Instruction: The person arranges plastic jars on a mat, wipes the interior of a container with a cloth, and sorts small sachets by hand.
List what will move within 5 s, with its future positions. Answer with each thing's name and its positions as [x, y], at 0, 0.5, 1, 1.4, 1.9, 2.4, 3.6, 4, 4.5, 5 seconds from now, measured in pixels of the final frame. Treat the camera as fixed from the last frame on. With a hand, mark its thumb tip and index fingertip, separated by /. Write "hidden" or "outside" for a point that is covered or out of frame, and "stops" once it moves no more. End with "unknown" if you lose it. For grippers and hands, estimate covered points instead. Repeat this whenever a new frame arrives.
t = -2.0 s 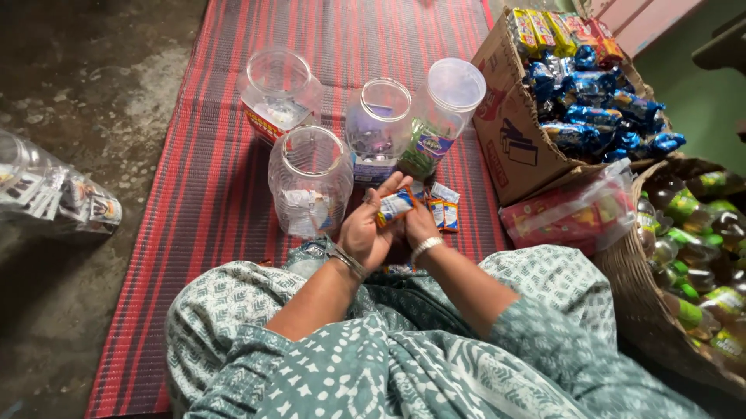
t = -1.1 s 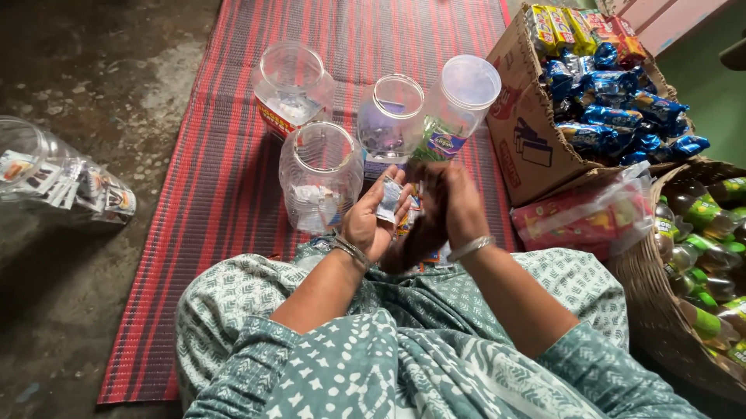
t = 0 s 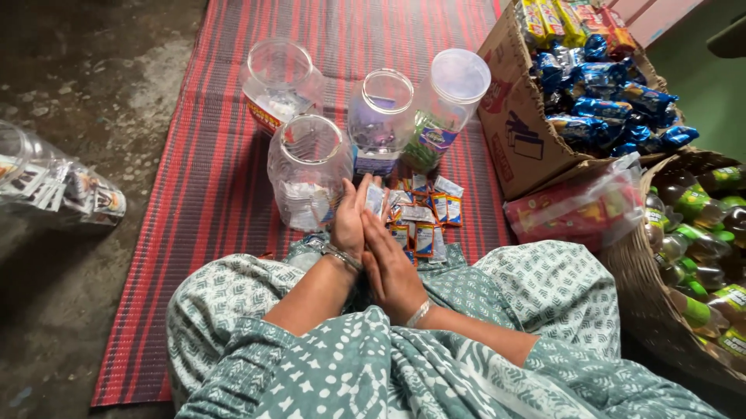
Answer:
dark brown cloth: [381, 210] [384, 255] [375, 224] [391, 215] [430, 266] [438, 257] [385, 168] [421, 197] [389, 188] [412, 194]
orange, blue and white sachet: [374, 201] [372, 201] [320, 147] hidden hidden hidden hidden hidden hidden hidden
orange, blue and white sachet: hidden hidden hidden hidden hidden [415, 217] [382, 199] [386, 196] stops
left hand: [342, 182]/[371, 175] [330, 179]/[375, 167] [359, 192]/[384, 177] [358, 184]/[370, 177] [366, 191]/[370, 183] [380, 190]/[383, 181] [389, 205]/[393, 171] [367, 186]/[383, 172] [343, 182]/[382, 174] [343, 181]/[387, 177]
right hand: [365, 254]/[363, 218] [382, 242]/[376, 214] [341, 143]/[344, 135] [382, 166]/[387, 157] [418, 246]/[425, 222] [420, 209]/[424, 208] [392, 176]/[386, 165] [446, 163]/[442, 164] [372, 218]/[372, 186] [399, 231]/[386, 217]

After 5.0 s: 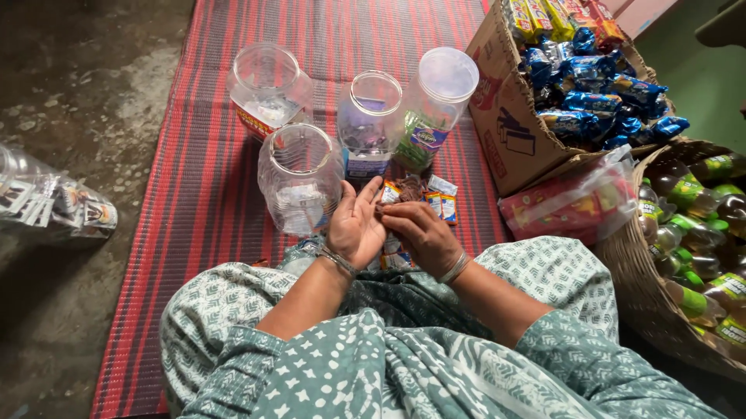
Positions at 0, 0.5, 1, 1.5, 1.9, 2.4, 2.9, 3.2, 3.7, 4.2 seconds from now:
dark brown cloth: [409, 193] [402, 232] [395, 242] [411, 186] [369, 167] [391, 193] [405, 259] [384, 216] [384, 205] [425, 254]
orange, blue and white sachet: [388, 193] [400, 187] [390, 200] [380, 201] [372, 203] [371, 191] [383, 198] [346, 147] hidden hidden
left hand: [339, 181]/[384, 175] [369, 175]/[392, 171] [382, 191]/[397, 176] [364, 187]/[381, 168] [361, 185]/[384, 168] [338, 183]/[370, 170] [363, 184]/[390, 172] [344, 184]/[375, 172] [352, 187]/[366, 179] [364, 194]/[370, 185]
right hand: [396, 231]/[383, 217] [422, 184]/[420, 179] [408, 199]/[404, 195] [380, 204]/[373, 175] [383, 174]/[380, 158] [370, 241]/[358, 213] [402, 203]/[397, 196] [364, 162]/[371, 147] [361, 154]/[370, 146] [410, 227]/[412, 208]

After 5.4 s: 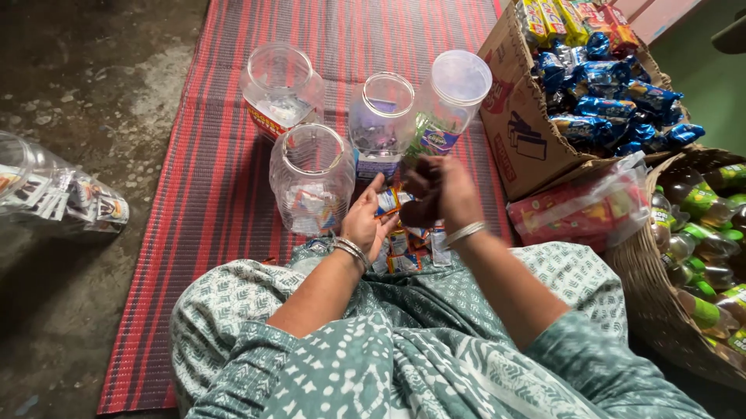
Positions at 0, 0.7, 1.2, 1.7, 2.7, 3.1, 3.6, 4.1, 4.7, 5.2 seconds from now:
dark brown cloth: [420, 192] [415, 176] [384, 191] [398, 222] [405, 177] [378, 169] [419, 181] [406, 196] [400, 224] [318, 156]
orange, blue and white sachet: [389, 209] [394, 200] [378, 200] [390, 193] [382, 196] [376, 203] [389, 196] [381, 198] [374, 195] hidden
left hand: [372, 192]/[381, 178] [375, 193]/[392, 176] [353, 186]/[382, 175] [349, 180]/[390, 174] [368, 181]/[383, 165] [367, 183]/[393, 171] [370, 183]/[392, 168] [345, 182]/[378, 174] [339, 171]/[381, 161] [336, 175]/[366, 163]
right hand: [443, 158]/[428, 158] [407, 181]/[394, 186] [379, 213]/[384, 184] [390, 222]/[385, 205] [391, 191]/[395, 175] [385, 176]/[379, 154] [446, 162]/[444, 157] [383, 248]/[373, 223] [387, 209]/[384, 193] [294, 143]/[291, 130]

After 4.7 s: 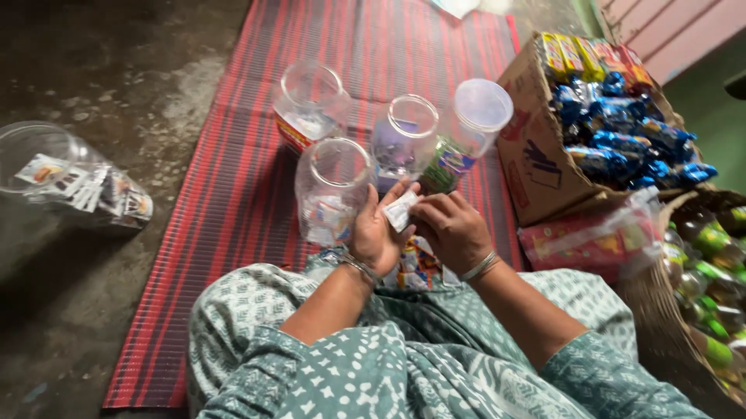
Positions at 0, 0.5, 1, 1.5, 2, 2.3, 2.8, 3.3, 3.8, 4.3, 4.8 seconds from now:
dark brown cloth: [425, 239] [353, 169] [444, 270] [443, 270] [431, 241] [443, 200] [402, 205] [446, 191] [404, 193] [444, 225] [443, 223]
orange, blue and white sachet: hidden hidden hidden [427, 235] [408, 218] [403, 211] [403, 212] [402, 212] [408, 212] [414, 211] [421, 196]
left hand: [367, 185]/[406, 179] [361, 189]/[389, 180] [370, 194]/[385, 189] [383, 206]/[384, 202] [388, 204]/[404, 193] [390, 198]/[407, 178] [386, 201]/[408, 190] [385, 202]/[404, 189] [390, 207]/[410, 193] [399, 205]/[418, 188] [384, 199]/[394, 196]
right hand: [413, 224]/[412, 208] [332, 155]/[331, 143] [428, 239]/[432, 230] [429, 234]/[435, 226] [441, 216]/[442, 209] [479, 184]/[461, 177] [399, 209]/[405, 183] [449, 192]/[453, 185] [400, 191]/[406, 175] [446, 207]/[440, 205] [435, 212]/[436, 202]

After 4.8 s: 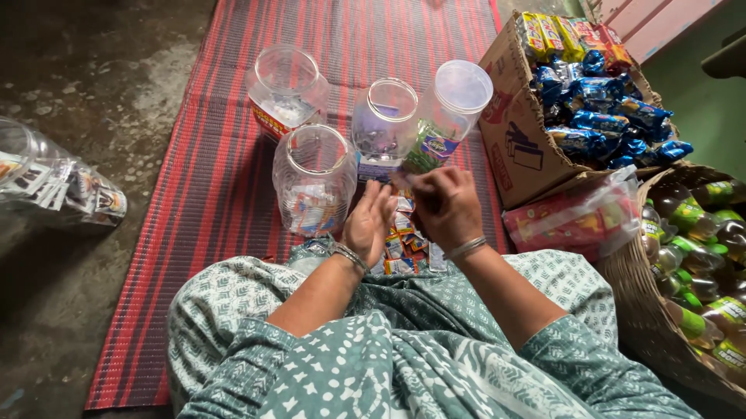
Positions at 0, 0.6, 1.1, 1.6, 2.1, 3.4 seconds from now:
dark brown cloth: [427, 209] [412, 197] [388, 180] [378, 274] [405, 228] [440, 259]
orange, blue and white sachet: [403, 182] [385, 202] [381, 219] [382, 210] [373, 216] hidden
left hand: [367, 185]/[378, 183] [370, 184]/[398, 170] [359, 190]/[392, 180] [337, 184]/[393, 181] [331, 175]/[395, 166] [364, 195]/[376, 191]
right hand: [418, 198]/[418, 188] [407, 188]/[406, 171] [388, 179]/[388, 167] [380, 268]/[372, 252] [386, 207]/[388, 189] [431, 257]/[433, 240]

